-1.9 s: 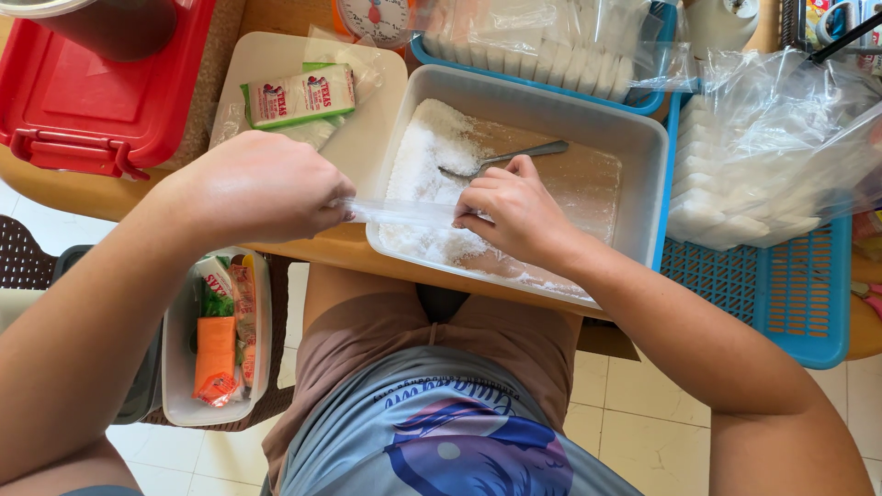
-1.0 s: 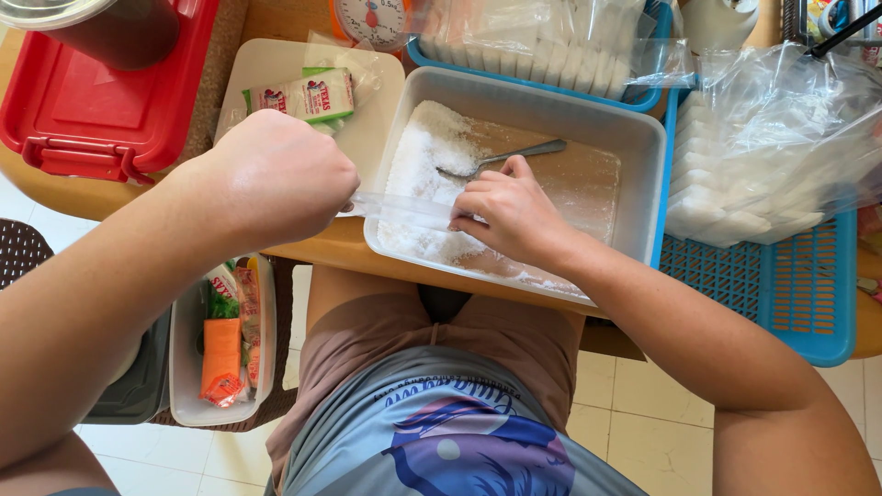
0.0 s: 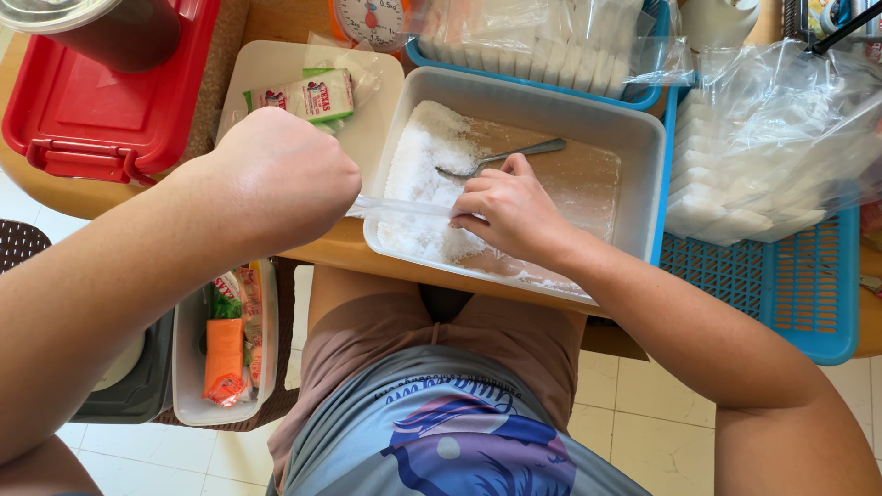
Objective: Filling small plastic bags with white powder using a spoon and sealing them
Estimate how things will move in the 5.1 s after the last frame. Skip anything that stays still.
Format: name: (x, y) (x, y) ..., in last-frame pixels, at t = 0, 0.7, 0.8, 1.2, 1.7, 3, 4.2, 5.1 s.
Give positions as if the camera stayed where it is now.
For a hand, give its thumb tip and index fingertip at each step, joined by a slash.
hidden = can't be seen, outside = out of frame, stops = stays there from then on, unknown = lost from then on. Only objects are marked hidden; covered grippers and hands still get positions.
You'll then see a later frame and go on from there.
small clear plastic bag of white powder: (394, 208) (394, 208) (391, 208) (414, 170) (536, 144) (479, 136) (477, 154) (464, 152)
left hand: (315, 183)/(304, 203) (317, 188)/(303, 206) (319, 190)/(303, 205) (361, 200)/(350, 216) (532, 200)/(556, 177) (465, 109)/(506, 81) (464, 125)/(503, 88) (427, 106)/(487, 83)
right hand: (456, 218)/(462, 218) (450, 225)/(458, 216) (452, 221)/(458, 216) (501, 141)/(493, 139) (597, 89)/(594, 76) (474, 209)/(477, 190) (465, 227)/(451, 218) (470, 215)/(460, 220)

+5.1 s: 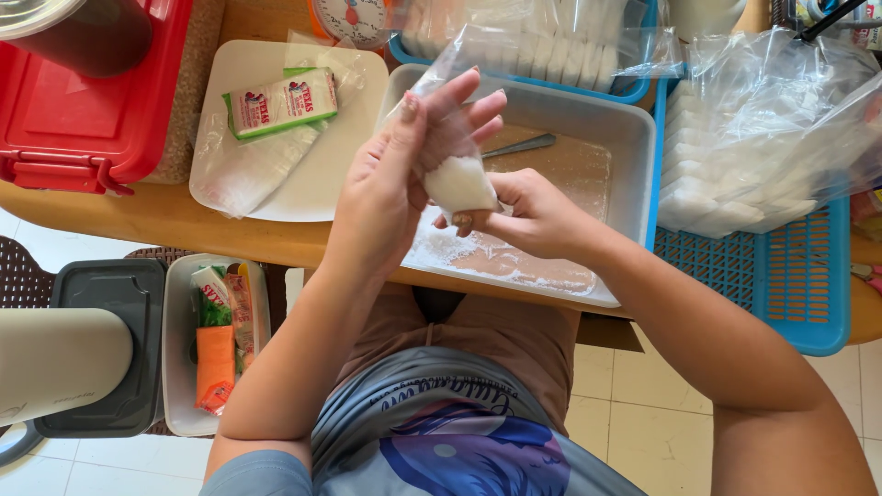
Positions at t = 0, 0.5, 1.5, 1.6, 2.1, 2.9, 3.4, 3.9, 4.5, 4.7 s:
small clear plastic bag of white powder: (452, 152) (461, 159) (464, 156) (465, 157) (454, 168) (468, 162) (437, 154) (462, 159) (478, 159) (500, 148)
left hand: (411, 106)/(473, 80) (447, 136)/(506, 110) (438, 119)/(486, 87) (464, 139)/(480, 90) (439, 125)/(462, 82) (451, 132)/(495, 106) (402, 101)/(452, 79) (439, 126)/(485, 100) (470, 157)/(508, 127) (494, 177)/(522, 143)
right hand: (460, 215)/(450, 220) (455, 228)/(443, 229) (469, 197)/(446, 210) (465, 201)/(450, 218) (456, 208)/(442, 211) (457, 230)/(450, 226) (466, 219)/(440, 222) (462, 207)/(450, 210) (464, 237)/(452, 222) (473, 204)/(462, 207)

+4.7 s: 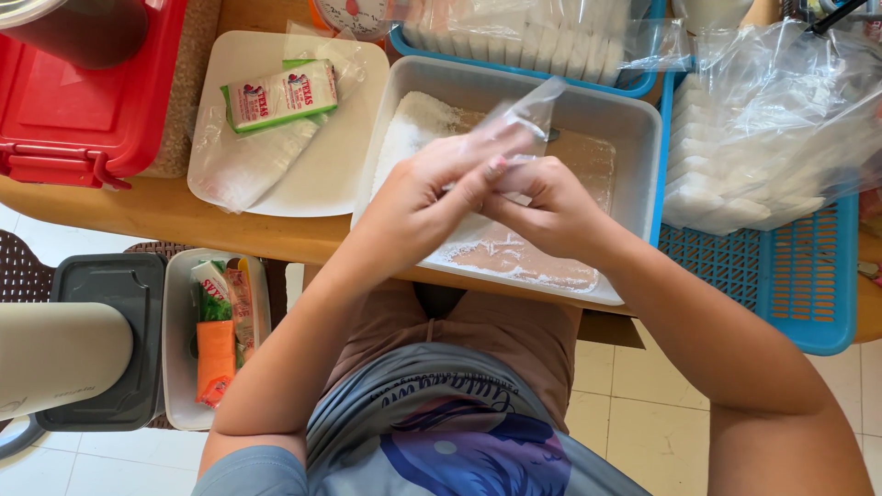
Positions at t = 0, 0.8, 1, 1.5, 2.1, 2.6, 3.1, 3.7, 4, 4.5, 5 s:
small clear plastic bag of white powder: (503, 142) (456, 172) (409, 175) (388, 203) (380, 201) (382, 195) (387, 195) (389, 195) (379, 191) (453, 164) (535, 174)
left hand: (497, 172)/(526, 137) (429, 238)/(424, 231) (380, 234)/(374, 231) (334, 227)/(310, 226) (318, 210)/(313, 203) (296, 182)/(287, 195) (275, 169)/(277, 200) (274, 170)/(279, 201) (287, 186)/(265, 191) (447, 199)/(456, 204) (530, 225)/(544, 193)
right hand: (475, 200)/(464, 202) (560, 109)/(546, 98) (518, 149)/(515, 131) (464, 198)/(471, 199) (451, 199)/(465, 203) (452, 195)/(461, 198) (450, 200)/(460, 207) (449, 208)/(453, 202) (453, 199)/(454, 200) (568, 101)/(546, 72) (564, 146)/(557, 144)

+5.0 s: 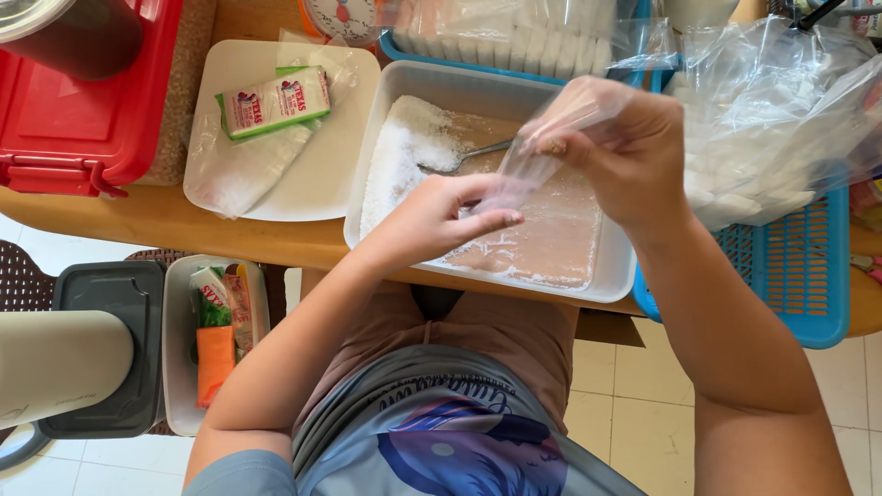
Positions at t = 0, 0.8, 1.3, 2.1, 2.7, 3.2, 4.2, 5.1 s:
small clear plastic bag of white powder: (521, 172) (444, 144) (445, 137) (449, 141) (456, 156) (458, 159) (456, 164) (461, 168)
left hand: (519, 222)/(532, 191) (439, 97)/(472, 95) (435, 120)/(453, 62) (431, 114)/(470, 71) (448, 128)/(493, 112) (446, 129)/(478, 91) (440, 127)/(480, 98) (456, 140)/(502, 120)
right hand: (546, 143)/(539, 142) (458, 218)/(447, 204) (461, 214)/(453, 189) (459, 189)/(440, 195) (458, 222)/(443, 206) (459, 203)/(446, 198) (451, 226)/(437, 215) (452, 223)/(449, 224)

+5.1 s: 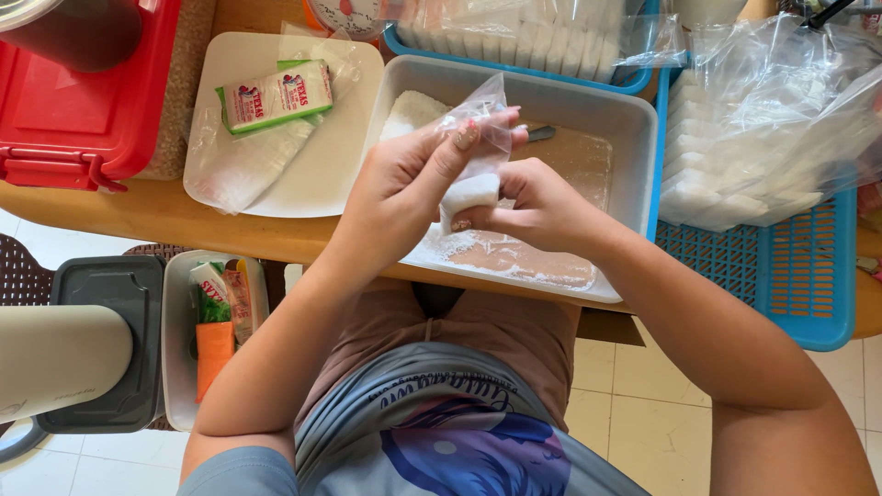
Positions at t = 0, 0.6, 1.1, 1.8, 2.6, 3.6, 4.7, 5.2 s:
small clear plastic bag of white powder: (473, 165) (495, 157) (516, 142) (546, 146) outside (748, 215) stops
left hand: (470, 136)/(516, 117) (491, 158)/(513, 135) (485, 208)/(494, 188) (492, 217)/(500, 167) (481, 213)/(477, 160) (440, 206)/(450, 169) (253, 134)/(239, 130) (241, 113)/(237, 120)
right hand: (460, 220)/(456, 221) (485, 172)/(477, 173) (496, 147)/(479, 147) (549, 128)/(521, 126) (857, 180)/(838, 181) unknown

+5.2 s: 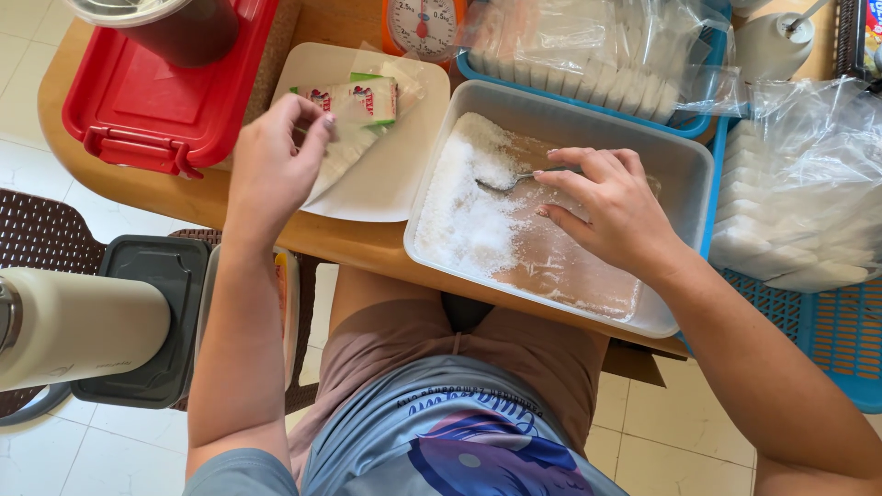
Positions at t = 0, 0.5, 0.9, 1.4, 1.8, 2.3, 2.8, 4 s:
empty small clear plastic bag: (331, 158) (430, 194) (465, 169) (485, 167) (456, 169) (487, 173) (501, 195) (484, 208)
left hand: (329, 122)/(324, 127) (421, 169)/(424, 174) (451, 166)/(452, 151) (434, 167)/(427, 169) (378, 154)/(378, 161) (440, 142)/(428, 105) (515, 220)/(504, 180) (479, 205)/(480, 186)
right hand: (543, 207)/(541, 181) (484, 235)/(476, 198) (501, 189)/(500, 189) (543, 162)/(544, 161) (536, 168)/(529, 160) (517, 178)/(526, 180) (504, 187)/(510, 194) (497, 195)/(506, 213)

